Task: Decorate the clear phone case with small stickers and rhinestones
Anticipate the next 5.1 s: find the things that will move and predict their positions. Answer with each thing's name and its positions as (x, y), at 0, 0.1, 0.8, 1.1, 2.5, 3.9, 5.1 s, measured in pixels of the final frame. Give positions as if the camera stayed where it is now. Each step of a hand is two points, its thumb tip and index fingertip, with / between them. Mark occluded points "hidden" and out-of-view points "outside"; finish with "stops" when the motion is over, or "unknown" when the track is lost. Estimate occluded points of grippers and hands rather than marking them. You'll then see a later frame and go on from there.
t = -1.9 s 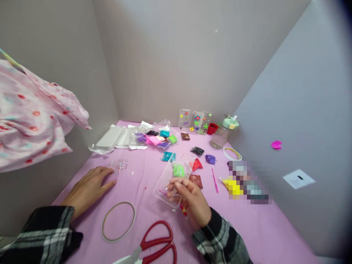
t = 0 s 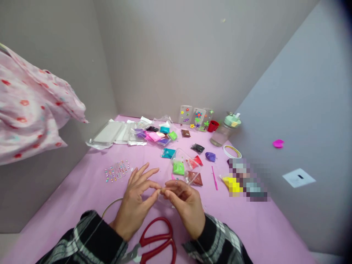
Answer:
clear phone case: (180, 176) (181, 176) (178, 178) (178, 178) (176, 180) (175, 184) (167, 183)
left hand: (156, 189)/(161, 192) (157, 189)/(161, 191) (138, 171)/(140, 172) (122, 159)/(123, 161) (126, 157)/(121, 160) (161, 184)/(167, 186) (123, 156)/(123, 159)
right hand: (164, 191)/(167, 185) (165, 192)/(167, 185) (170, 187)/(171, 182) (170, 185)/(171, 181) (171, 187)/(172, 182) (169, 187)/(168, 190) (174, 184)/(172, 187)

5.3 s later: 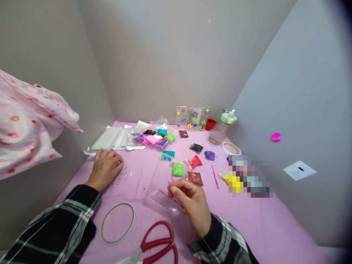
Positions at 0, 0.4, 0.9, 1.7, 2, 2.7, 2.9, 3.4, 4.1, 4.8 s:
clear phone case: (164, 187) (165, 187) (165, 186) (170, 193) (168, 192) (160, 200) (160, 200) (161, 196) (161, 192) (161, 192)
right hand: (171, 187)/(169, 191) (171, 186)/(170, 190) (173, 184)/(171, 187) (167, 191)/(165, 186) (168, 193)/(162, 191) (165, 191)/(166, 188) stops

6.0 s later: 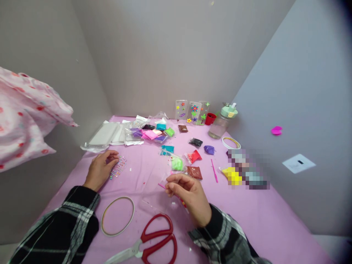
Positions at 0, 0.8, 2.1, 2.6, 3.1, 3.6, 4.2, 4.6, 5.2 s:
clear phone case: (161, 185) (162, 185) (164, 186) (165, 186) (165, 185) (165, 185) (166, 185) (168, 184) (166, 188)
left hand: (118, 159)/(118, 155) (118, 156)/(118, 149) (120, 155)/(115, 146) (121, 155)/(115, 145) (120, 156)/(116, 144) (120, 157)/(120, 143) (120, 158)/(125, 147) (118, 158)/(116, 150) (146, 165)/(141, 150)

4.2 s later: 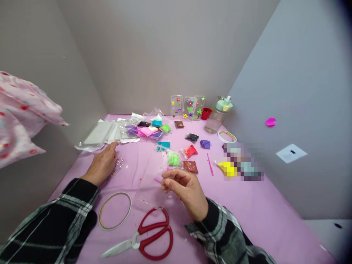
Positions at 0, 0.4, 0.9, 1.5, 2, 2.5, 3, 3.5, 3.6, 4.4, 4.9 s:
clear phone case: (159, 180) (161, 179) (159, 183) (154, 189) (161, 183) (158, 187) (162, 181) (161, 183) (162, 183) stops
left hand: (116, 156)/(120, 145) (114, 157)/(111, 149) (139, 161)/(134, 146) (149, 167)/(146, 154) (157, 170)/(162, 172) (157, 170)/(164, 171) (120, 157)/(121, 159) (121, 159)/(119, 162) (121, 158)/(120, 161) (118, 159)/(118, 161) (121, 157)/(121, 161)
right hand: (164, 180)/(163, 178) (165, 180)/(164, 177) (163, 180)/(162, 173) (169, 170)/(166, 170) (168, 173)/(166, 171) (167, 174)/(164, 174) (172, 168)/(169, 170) (172, 169)/(169, 171) (172, 169)/(169, 171) (174, 168)/(171, 170) (175, 168)/(172, 170)

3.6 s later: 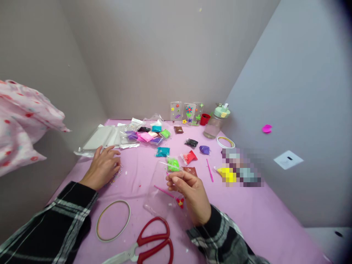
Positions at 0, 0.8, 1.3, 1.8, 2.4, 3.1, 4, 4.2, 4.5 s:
left hand: (121, 164)/(120, 167) (118, 164)/(117, 167) (120, 163)/(121, 167) (116, 164)/(118, 167) (136, 174)/(142, 174) (163, 173)/(169, 174) (122, 164)/(123, 167) (121, 164)/(121, 169) (122, 161)/(124, 166)
right hand: (173, 176)/(170, 178) (175, 175)/(172, 177) (176, 175)/(173, 177) (178, 174)/(174, 177) (175, 176)/(172, 173) (171, 183)/(165, 171) (172, 178)/(169, 173) stops

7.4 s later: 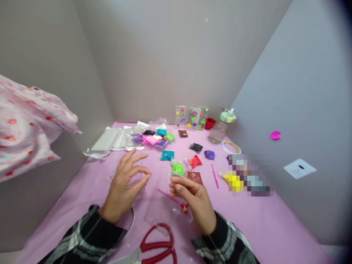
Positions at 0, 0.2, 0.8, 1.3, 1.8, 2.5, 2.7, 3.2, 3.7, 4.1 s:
left hand: (145, 172)/(148, 175) (128, 168)/(130, 171) (131, 168)/(132, 172) (128, 172)/(131, 173) (130, 165)/(131, 166) (131, 165)/(129, 166) (130, 166)/(128, 166) (130, 166)/(129, 166) (128, 164)/(129, 164) (123, 170)/(123, 170)

